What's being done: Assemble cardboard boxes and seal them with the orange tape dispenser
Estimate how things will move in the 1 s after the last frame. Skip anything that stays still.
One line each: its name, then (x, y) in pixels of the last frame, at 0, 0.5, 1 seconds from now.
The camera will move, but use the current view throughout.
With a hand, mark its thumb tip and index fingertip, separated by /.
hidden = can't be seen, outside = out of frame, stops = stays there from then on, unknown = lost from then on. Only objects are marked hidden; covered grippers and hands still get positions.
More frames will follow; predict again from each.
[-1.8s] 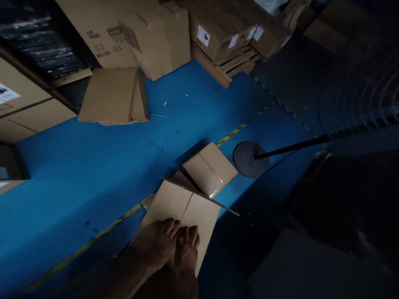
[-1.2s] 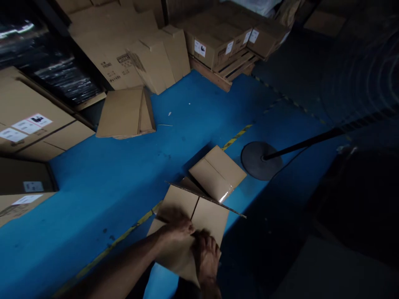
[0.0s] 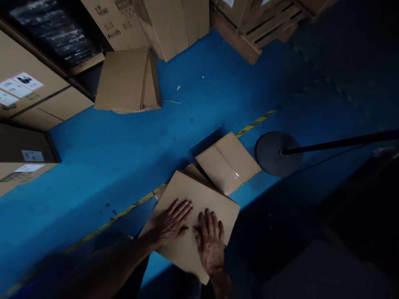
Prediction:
right hand: (199, 229)/(205, 213) (225, 203)/(234, 194) unknown

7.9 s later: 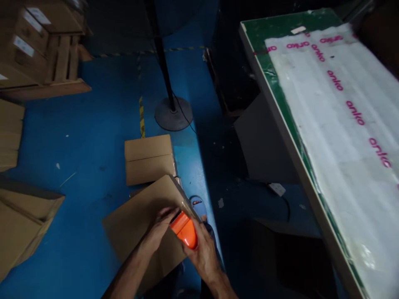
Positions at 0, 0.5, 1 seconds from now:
orange tape dispenser: (185, 230) (205, 231) (203, 227)
right hand: (186, 240)/(189, 216) (208, 241)/(213, 220) (206, 235)/(212, 211)

